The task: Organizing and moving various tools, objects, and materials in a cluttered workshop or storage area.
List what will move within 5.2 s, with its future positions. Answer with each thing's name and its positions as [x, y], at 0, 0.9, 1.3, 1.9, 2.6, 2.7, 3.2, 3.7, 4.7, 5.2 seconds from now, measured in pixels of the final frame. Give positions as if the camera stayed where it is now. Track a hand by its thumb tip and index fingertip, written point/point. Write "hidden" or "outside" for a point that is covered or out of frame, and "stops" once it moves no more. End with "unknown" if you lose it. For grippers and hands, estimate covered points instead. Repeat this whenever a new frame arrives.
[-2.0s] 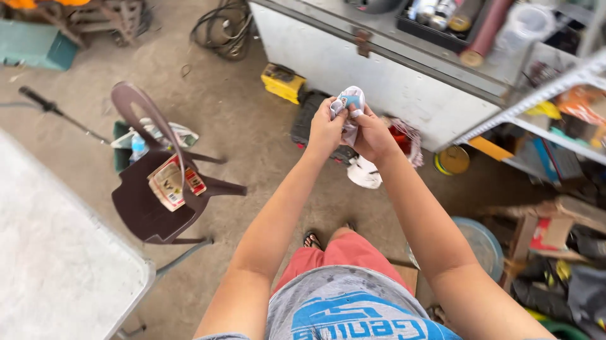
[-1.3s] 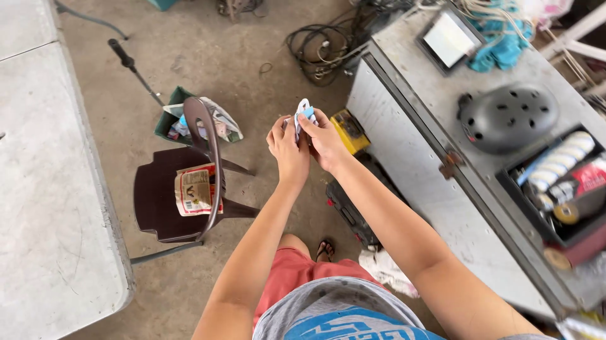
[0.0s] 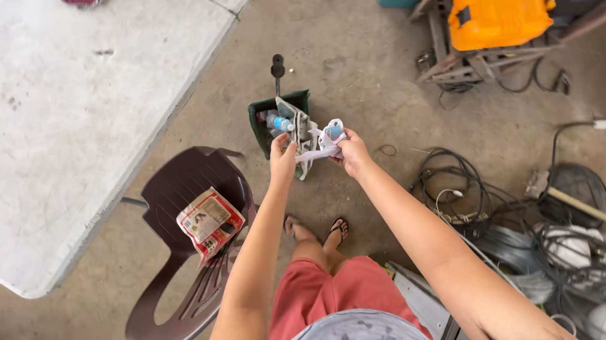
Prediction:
crumpled white and blue wrapper: [329, 138] [312, 121] [254, 165] [254, 165] [254, 165] [254, 165] [254, 165] [254, 165] hidden hidden
dark brown plastic chair: [199, 236] [199, 236] [199, 236] [199, 236] [199, 236] [199, 236] [153, 233] [151, 222] [139, 162] [139, 162]
left hand: [295, 142]/[287, 133] [293, 128]/[289, 127] [285, 125]/[282, 123] [207, 184]/[201, 178] outside outside outside [81, 301]/[70, 308] outside outside
right hand: [337, 141]/[337, 128] [318, 107]/[314, 107] [311, 118]/[309, 119] [232, 165]/[224, 164] [95, 332]/[90, 327] outside [134, 312]/[102, 318] [146, 263]/[120, 269] outside outside

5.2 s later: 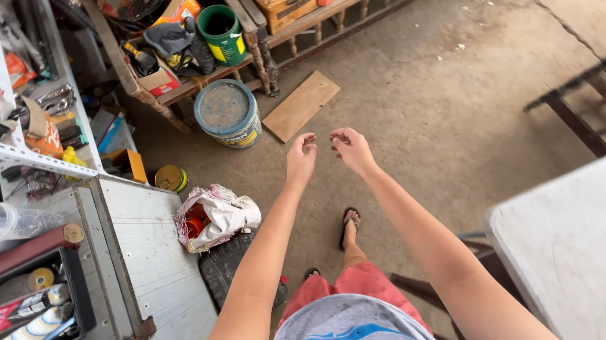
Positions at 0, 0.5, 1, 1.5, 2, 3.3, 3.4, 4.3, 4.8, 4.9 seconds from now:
rectangular wooden board: [301, 107] [301, 107] [301, 107] [301, 107] [292, 123] [257, 123] [250, 129] [231, 137] stops
left hand: [314, 145]/[313, 135] [288, 116]/[285, 112] [285, 126]/[279, 126] [279, 151]/[267, 155] [269, 152]/[261, 161] [203, 151]/[203, 157] [193, 157]/[192, 165] [225, 158]/[218, 171] [228, 151]/[213, 158] [237, 141]/[225, 140]
right hand: [335, 139]/[331, 135] [307, 101]/[305, 101] [311, 108]/[309, 108] [307, 124]/[306, 123] [317, 129]/[317, 133] [305, 102]/[305, 107] [296, 104]/[297, 113] [269, 115]/[270, 116] stops

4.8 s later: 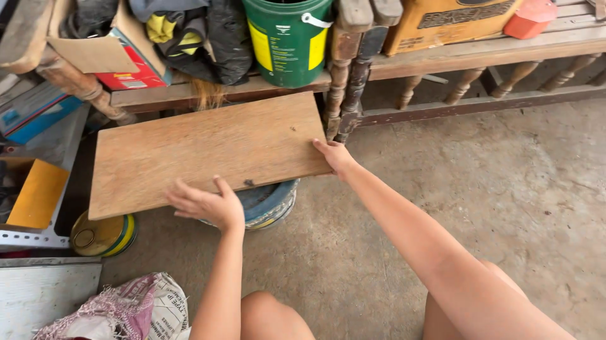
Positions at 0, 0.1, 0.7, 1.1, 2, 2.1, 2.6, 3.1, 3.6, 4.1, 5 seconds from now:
rectangular wooden board: [210, 154] [215, 152] [252, 139] stops
left hand: [215, 177]/[173, 179] [242, 164]/[214, 153] [397, 154]/[394, 138] [429, 150]/[425, 138] [449, 125]/[443, 114] [497, 93]/[489, 80] unknown
right hand: [316, 138]/[316, 142] [324, 139]/[324, 144] [410, 139]/[402, 143] [451, 136]/[441, 139] [482, 118]/[474, 112] [534, 81]/[519, 76] unknown

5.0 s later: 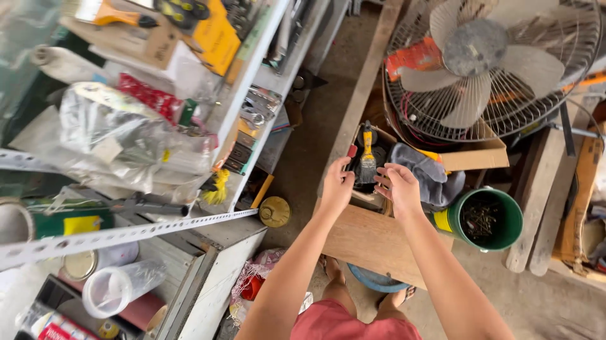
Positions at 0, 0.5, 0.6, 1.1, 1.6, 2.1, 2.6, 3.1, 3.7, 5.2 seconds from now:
gray and yellow cloth: [421, 175] [421, 175] [421, 175] [421, 175] [421, 175] [421, 175] [421, 175] [391, 132] [400, 153] [406, 138]
black plastic bag with white contents: [447, 192] [447, 192] [447, 192] [447, 192] [447, 192] [447, 192] [447, 192] [447, 192] [447, 192] [452, 153]
left hand: [351, 173]/[348, 158] [345, 141]/[338, 127] [346, 138]/[338, 123] [323, 99]/[321, 84] [295, 79]/[299, 65] [339, 90]/[345, 76] [365, 104]/[373, 96] [366, 145]/[376, 129] [370, 174]/[372, 171] [372, 155]/[382, 144]
right hand: [391, 169]/[385, 165] [388, 127]/[379, 125] [391, 121]/[382, 120] [378, 89]/[371, 85] [342, 85]/[339, 80] [390, 102]/[385, 96] [417, 142]/[416, 137] [392, 165]/[393, 163] [391, 164]/[399, 171] [395, 172]/[389, 181]

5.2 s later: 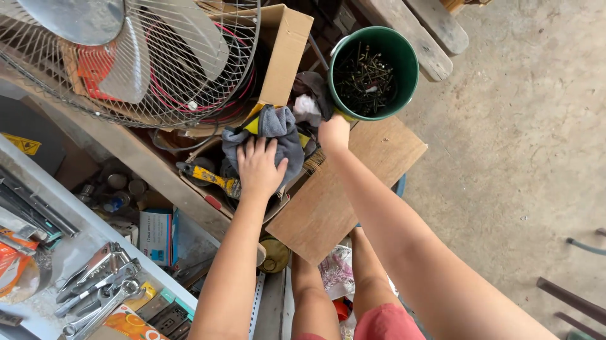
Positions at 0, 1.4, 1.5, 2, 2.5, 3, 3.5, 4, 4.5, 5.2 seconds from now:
gray and yellow cloth: [270, 140] [243, 133] [233, 157] stops
black plastic bag with white contents: [312, 102] [343, 128] [346, 125] [336, 71] [325, 54] [335, 72] [291, 50] [286, 63] [300, 139] [317, 146]
left hand: [286, 158]/[273, 139] [285, 141]/[281, 126] [298, 124]/[289, 108] [294, 113]/[287, 89] [304, 121]/[291, 85] [285, 93]/[290, 64] [249, 84]/[228, 42] [289, 108]/[151, 32] [251, 69]/[257, 73] [316, 107]/[284, 110]
right hand: [314, 118]/[325, 126] [381, 142]/[375, 138] [390, 137]/[384, 128] [409, 57]/[384, 66] [383, 92]/[381, 54] [347, 78]/[350, 53] [320, 133]/[334, 75] [348, 55]/[386, 63] [297, 178]/[311, 94] [309, 101]/[311, 82]

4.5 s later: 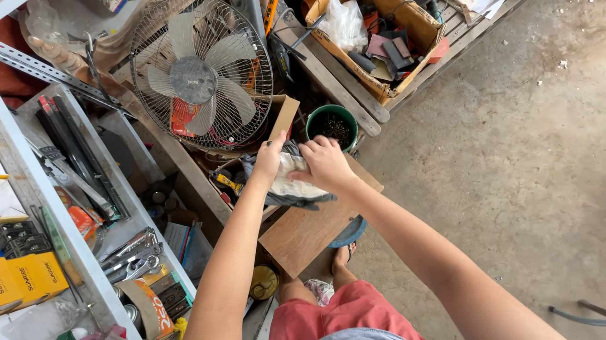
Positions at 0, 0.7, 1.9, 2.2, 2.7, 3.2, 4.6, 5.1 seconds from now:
black plastic bag with white contents: [298, 178] [301, 179] [354, 107] [342, 107] [334, 96] [332, 101] [282, 181] [288, 182]
green bucket of nails: [331, 129] [331, 129] [320, 143] [323, 149] [331, 157] [330, 154] [316, 155] [316, 155]
left hand: [279, 134]/[282, 137] [306, 153]/[291, 154] [305, 169]/[300, 166] [303, 168]/[300, 164] [303, 135]/[298, 146] [306, 160]/[305, 170] [269, 173]/[271, 171] [283, 133]/[284, 130]
right hand: [289, 175]/[300, 140] [302, 148]/[304, 140] [366, 109]/[369, 100] [356, 110]/[359, 99] [347, 108]/[351, 96] [345, 112]/[347, 100] [278, 164]/[284, 155] [301, 107]/[300, 106]

